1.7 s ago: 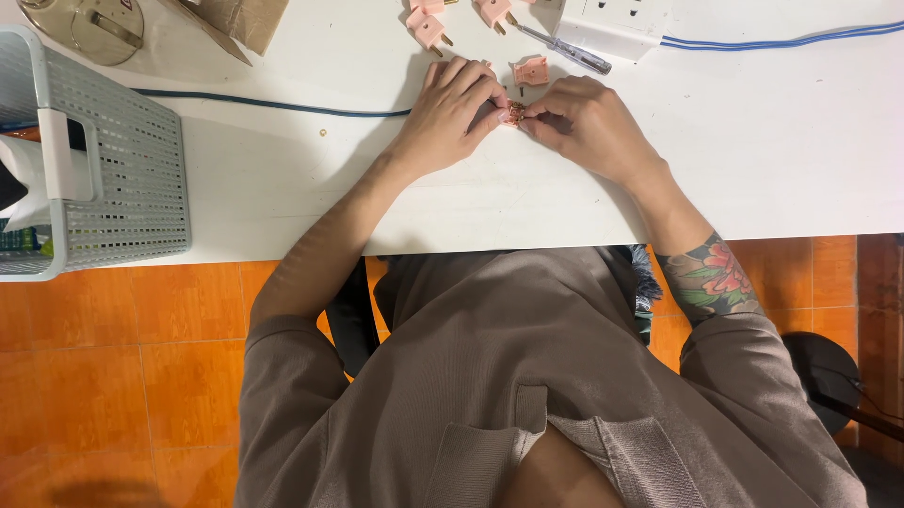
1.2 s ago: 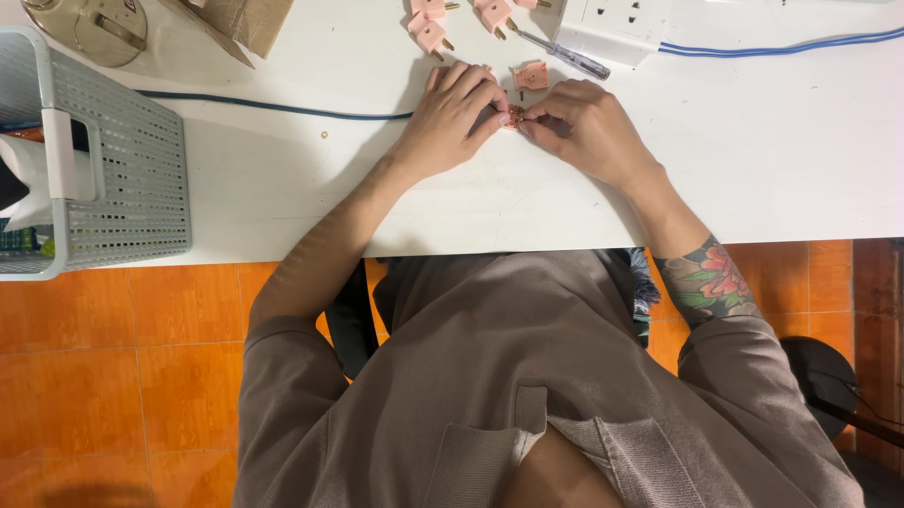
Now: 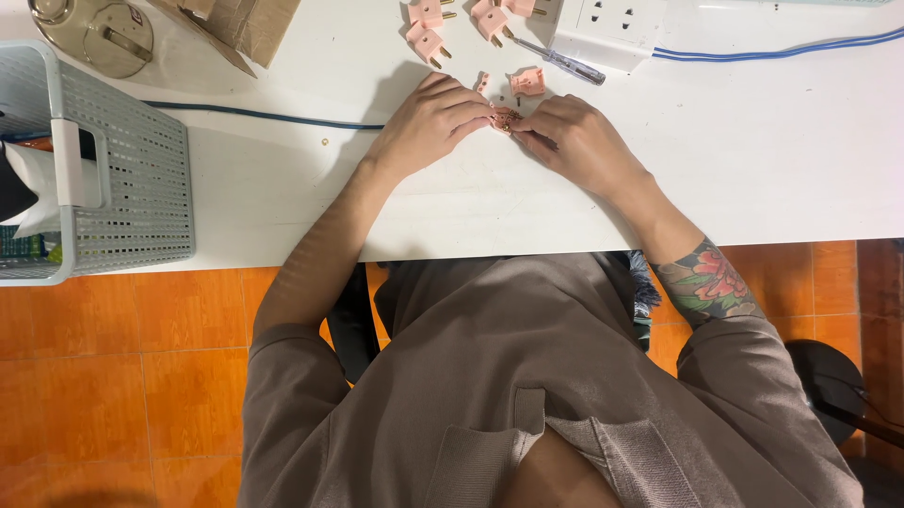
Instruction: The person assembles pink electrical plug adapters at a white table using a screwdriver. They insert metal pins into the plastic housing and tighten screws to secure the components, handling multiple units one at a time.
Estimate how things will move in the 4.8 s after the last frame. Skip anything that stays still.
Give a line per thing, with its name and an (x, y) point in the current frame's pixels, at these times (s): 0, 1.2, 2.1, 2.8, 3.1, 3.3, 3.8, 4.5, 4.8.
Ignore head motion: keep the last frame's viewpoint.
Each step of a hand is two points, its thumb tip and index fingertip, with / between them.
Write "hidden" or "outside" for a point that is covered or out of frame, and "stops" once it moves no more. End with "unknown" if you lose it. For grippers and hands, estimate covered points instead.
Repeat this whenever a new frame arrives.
clear-handled tester screwdriver: (562, 61) (562, 61) (562, 61) (557, 58) (552, 58) (560, 55) outside (530, 84) (531, 85)
left hand: (489, 119)/(492, 112) (507, 120)/(504, 119) (502, 129)/(512, 115) (490, 118)/(497, 132) (494, 124)/(507, 128) (486, 130)/(518, 125) (487, 127)/(506, 129) stops
right hand: (517, 135)/(508, 128) (515, 132)/(511, 127) (523, 139)/(519, 133) (570, 80)/(560, 62) (531, 66)/(529, 41) (575, 76)/(591, 83) (583, 3)/outside (533, 86)/(529, 60) (535, 86)/(528, 68)

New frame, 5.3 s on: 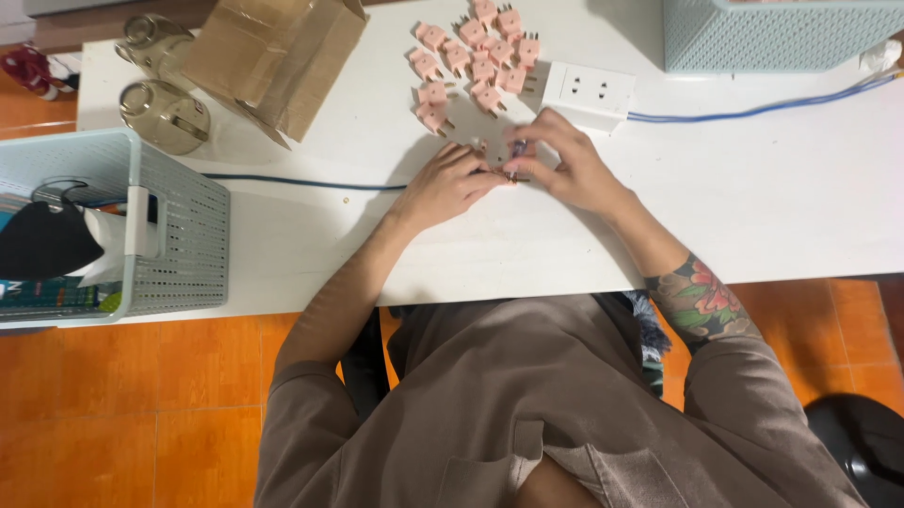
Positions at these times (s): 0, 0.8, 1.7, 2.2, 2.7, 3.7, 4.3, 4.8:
clear-handled tester screwdriver: (517, 155) (516, 162) (517, 157) (516, 159) (517, 159) (521, 154) (540, 135) (539, 139)
small pink cord clamp piece: (479, 147) (479, 147) (479, 147) hidden hidden hidden (485, 145) (499, 173)
left hand: (495, 179)/(502, 184) (495, 179)/(493, 186) (495, 179)/(492, 186) (497, 183)/(490, 168) (497, 181)/(493, 160) (499, 189)/(495, 163) (486, 155)/(484, 136) (509, 187)/(505, 166)
right hand: (510, 163)/(509, 133) (513, 153)/(501, 140) (510, 156)/(507, 136) (520, 150)/(506, 140) (507, 163)/(504, 144) (521, 149)/(512, 136) (545, 123)/(542, 109) (547, 124)/(543, 109)

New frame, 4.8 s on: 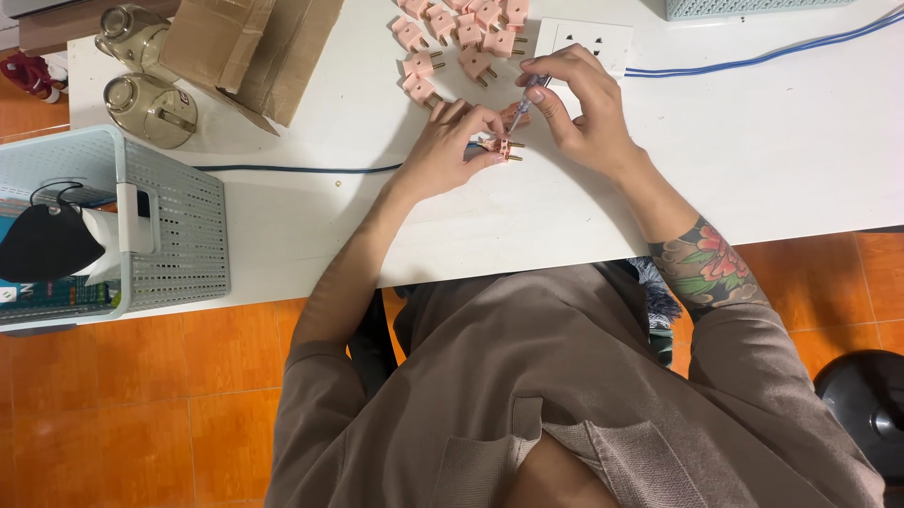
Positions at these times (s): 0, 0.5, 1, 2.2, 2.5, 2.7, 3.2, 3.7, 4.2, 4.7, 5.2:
clear-handled tester screwdriver: (524, 104) (509, 121) (508, 126) (508, 133) (503, 133) (499, 123) (517, 108) (511, 125) stops
right hand: (531, 87)/(527, 70) (509, 109)/(500, 97) (509, 115)/(500, 104) (515, 119)/(502, 112) (501, 136)/(490, 117) (499, 140)/(480, 132) (526, 108)/(513, 74) (526, 117)/(503, 111) stops

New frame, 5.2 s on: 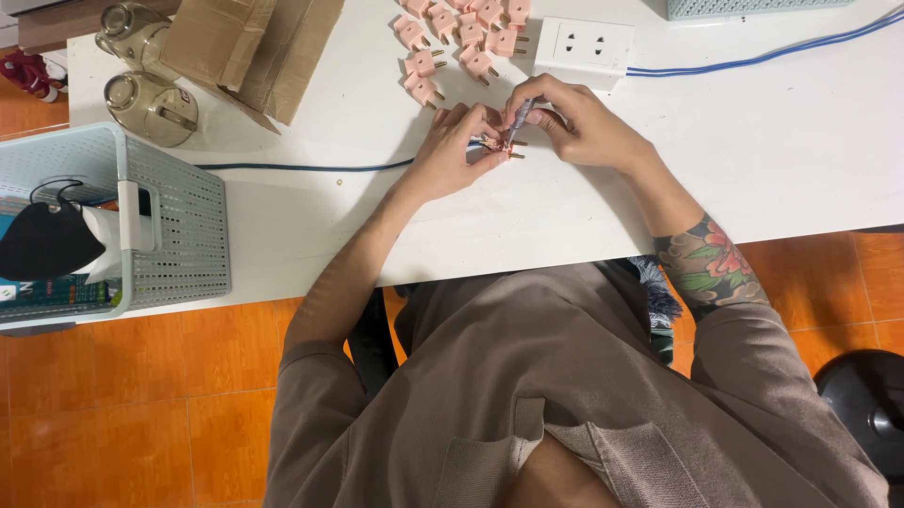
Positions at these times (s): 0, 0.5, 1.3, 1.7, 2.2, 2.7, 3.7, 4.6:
clear-handled tester screwdriver: (518, 119) (515, 119) (514, 117) (518, 114) (513, 121) (515, 124) (510, 127) (586, 112)
left hand: (505, 156)/(494, 133) (506, 157)/(491, 133) (506, 156)/(493, 133) (505, 157)/(493, 134) (506, 155)/(493, 133) (507, 155)/(499, 133) (507, 161)/(498, 133) (488, 144)/(464, 99)
right hand: (528, 112)/(510, 112) (523, 111)/(504, 105) (512, 118)/(500, 91) (515, 117)/(505, 88) (516, 119)/(500, 96) (503, 127)/(507, 111) (515, 116)/(498, 100) (610, 126)/(612, 124)

